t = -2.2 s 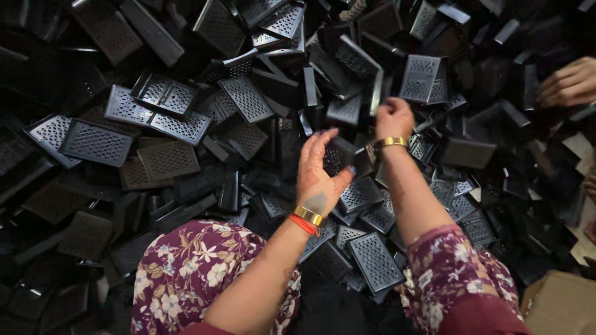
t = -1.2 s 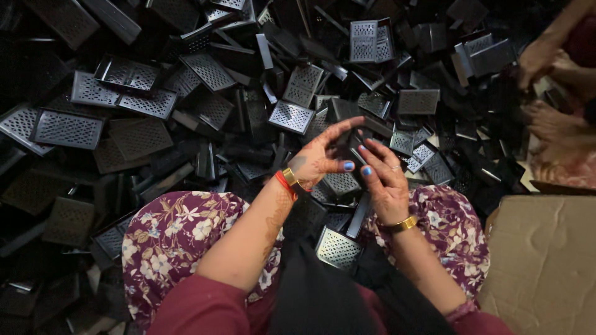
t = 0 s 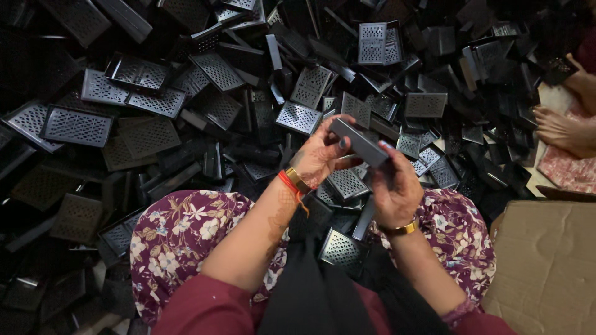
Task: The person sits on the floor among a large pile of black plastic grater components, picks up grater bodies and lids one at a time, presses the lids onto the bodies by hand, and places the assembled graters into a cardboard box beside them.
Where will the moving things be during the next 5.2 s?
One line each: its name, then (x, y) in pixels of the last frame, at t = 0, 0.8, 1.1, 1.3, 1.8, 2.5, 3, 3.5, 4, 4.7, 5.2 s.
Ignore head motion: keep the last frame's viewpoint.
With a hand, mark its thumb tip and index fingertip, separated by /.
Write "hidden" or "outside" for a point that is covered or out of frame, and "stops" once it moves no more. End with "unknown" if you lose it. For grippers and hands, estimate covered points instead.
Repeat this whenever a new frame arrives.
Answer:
black plastic grater: (359, 142) (341, 252) (341, 252) (341, 252) (341, 252) (341, 252) (341, 252) (341, 252) (341, 252) (341, 252) hidden
black grater body: hidden hidden hidden (226, 95) (339, 169) (356, 167) (359, 167) (352, 163) (351, 167) (345, 169) (345, 219)
black grater lid: hidden hidden hidden hidden (245, 117) (258, 103) (349, 176) (357, 164) (352, 161) (357, 169) hidden
left hand: (343, 142)/(349, 123) (349, 216)/(365, 199) (240, 109)/(230, 95) (224, 106)/(219, 94) (320, 171)/(321, 159) (258, 119)/(236, 102) (351, 188)/(343, 156) (349, 195)/(341, 139) (343, 194)/(340, 142) (336, 177)/(333, 152) (326, 187)/(339, 163)
right hand: (371, 172)/(387, 148) (429, 170)/(406, 170) (390, 165)/(379, 167) (374, 169)/(365, 171) (333, 190)/(359, 146) (346, 180)/(360, 151) (365, 191)/(368, 160) (359, 190)/(356, 163) (361, 192)/(358, 169) (363, 181)/(367, 167) (404, 161)/(374, 148)

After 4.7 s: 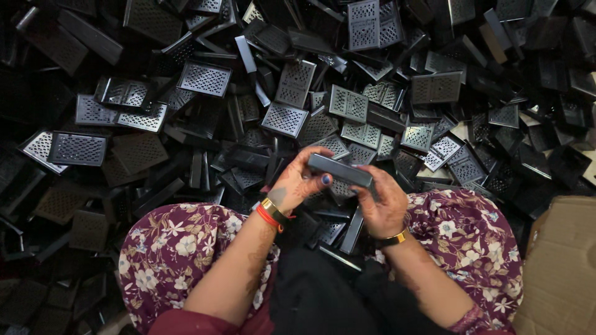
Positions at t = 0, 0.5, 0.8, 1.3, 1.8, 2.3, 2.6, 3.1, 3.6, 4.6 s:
black grater body: (340, 170) (340, 225) (340, 261) (340, 261) (340, 261) (340, 261) (340, 261) (340, 261) hidden hidden
perforated black grater lid: (205, 78) (205, 78) (210, 74) (372, 161) (368, 152) (338, 165) (336, 166) (338, 171) (341, 169) (346, 174)
black grater body: hidden (175, 94) (175, 94) (175, 94) (195, 84) (320, 158) (317, 162) (318, 170) (320, 171) (343, 180)
left hand: (329, 179)/(326, 152) (316, 193)/(328, 165) (204, 81)/(204, 76) (327, 160)/(319, 155) (224, 97)/(217, 84) (322, 178)/(316, 130) (330, 185)/(317, 133) (335, 202)/(331, 143) (343, 204)/(334, 140) (335, 172)/(330, 159)
right hand: (355, 185)/(362, 167) (405, 158)/(374, 144) (363, 162)/(345, 154) (353, 184)/(375, 140) (381, 167)/(373, 145) (346, 194)/(342, 167) (345, 196)/(343, 171) (349, 198)/(344, 176) (356, 196)/(349, 176) (386, 176)/(375, 154)

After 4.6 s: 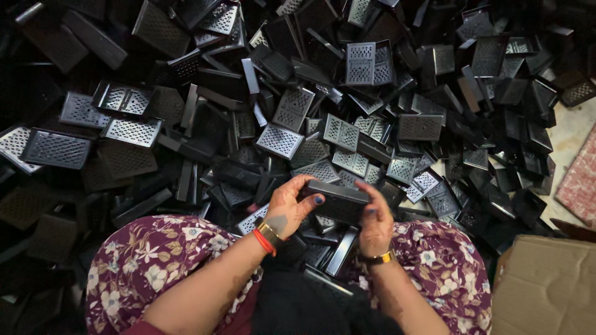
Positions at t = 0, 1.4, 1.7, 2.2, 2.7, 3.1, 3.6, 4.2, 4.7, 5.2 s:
perforated black grater lid: (335, 200) (355, 285) stops
black slotted grater tray: hidden (318, 262) (350, 220) (355, 183) (349, 184) (351, 183) (348, 183) (343, 182) stops
left hand: (323, 197)/(318, 184) (311, 175)/(314, 165) (269, 140)/(267, 129) (214, 117)/(204, 109) (231, 113)/(219, 90) (187, 102)/(174, 88) (179, 106)/(175, 90) (197, 86)/(196, 83) (201, 89)/(191, 74) (194, 85)/(195, 79)
right hand: (372, 205)/(362, 183) (370, 175)/(327, 166) (368, 174)/(332, 164) (384, 166)/(349, 151) stops

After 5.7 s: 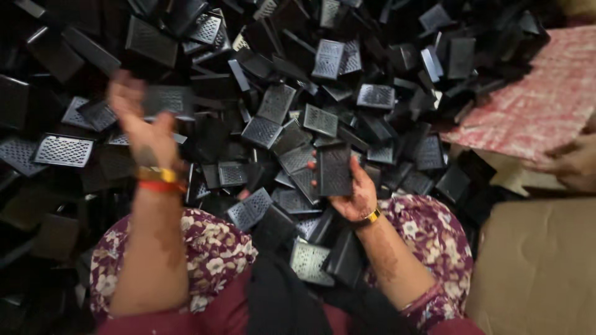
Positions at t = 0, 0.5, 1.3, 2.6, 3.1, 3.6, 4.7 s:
black slotted grater tray: (333, 169) (314, 175) (331, 172) (318, 283) stops
black grater lid: (234, 123) (299, 166) (321, 177) hidden hidden hidden hidden
black plastic grater: hidden hidden hidden hidden (267, 119) (272, 157) (308, 204)
left hand: (170, 119)/(125, 78) (313, 191)/(288, 142) (324, 200)/(316, 167) (309, 190)/(320, 177) (265, 130)/(257, 113) (276, 146)/(274, 130) (310, 216)/(297, 171)
right hand: (358, 155)/(326, 148) (320, 195)/(321, 162) (334, 186)/(339, 153) (374, 163)/(358, 153) (313, 193)/(316, 167) (338, 176)/(343, 156) (325, 187)/(339, 155)

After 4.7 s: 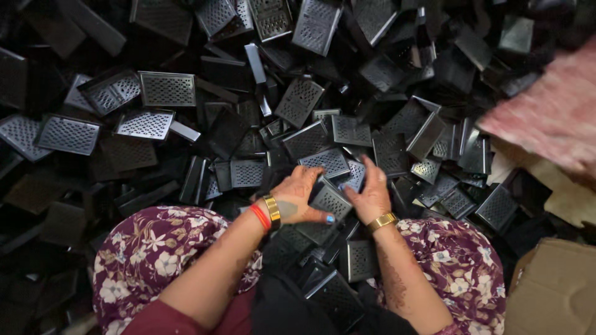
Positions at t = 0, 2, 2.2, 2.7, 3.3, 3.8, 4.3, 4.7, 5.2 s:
black plastic grater: (326, 207) (295, 128) (293, 124) (278, 134) (287, 146) (444, 328) outside outside outside
stack of black graters: (356, 177) outside outside outside outside outside outside hidden hidden
left hand: (327, 221)/(317, 168) (303, 143)/(301, 116) (302, 141)/(299, 115) (295, 145)/(285, 119) (307, 163)/(290, 144) outside/(465, 325) (350, 239)/(351, 196) (300, 200)/(293, 170) (278, 168)/(276, 143)
right hand: (346, 187)/(367, 154) outside outside outside outside outside outside outside outside

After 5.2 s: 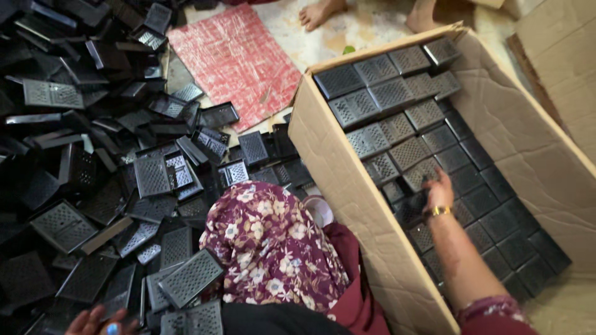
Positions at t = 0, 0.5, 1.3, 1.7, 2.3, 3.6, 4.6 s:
bunch of black graters: (191, 278) (191, 278) (193, 279) (193, 279) (206, 241) (293, 189) (280, 216)
left hand: (115, 307)/(87, 298) (169, 313)/(130, 293) (203, 312)/(165, 293) (201, 318)/(161, 290) (206, 250)/(157, 214) (261, 222)/(274, 196) (259, 240)/(239, 198)
right hand: (425, 177)/(444, 163) (424, 179)/(454, 157) (433, 137)/(429, 142) (434, 140)/(421, 147) (307, 248)/(308, 166) (320, 171)/(339, 132) (291, 228)/(297, 160)

